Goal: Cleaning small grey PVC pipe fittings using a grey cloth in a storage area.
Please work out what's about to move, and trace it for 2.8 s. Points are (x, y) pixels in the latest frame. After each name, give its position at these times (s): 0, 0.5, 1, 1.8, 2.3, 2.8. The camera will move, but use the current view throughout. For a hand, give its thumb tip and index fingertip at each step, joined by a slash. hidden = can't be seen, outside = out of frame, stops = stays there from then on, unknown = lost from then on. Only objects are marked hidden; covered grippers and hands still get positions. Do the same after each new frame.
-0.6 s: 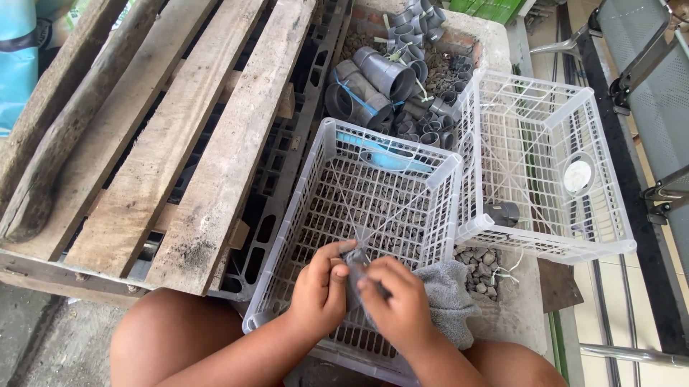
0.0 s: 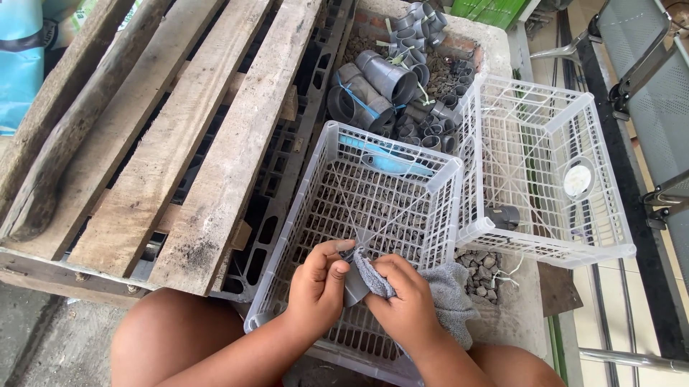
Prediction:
right hand: (364, 286)/(363, 267) (365, 304)/(358, 287) (362, 288)/(365, 288) (365, 278)/(364, 284) (373, 294)/(370, 274) (365, 296)/(362, 280)

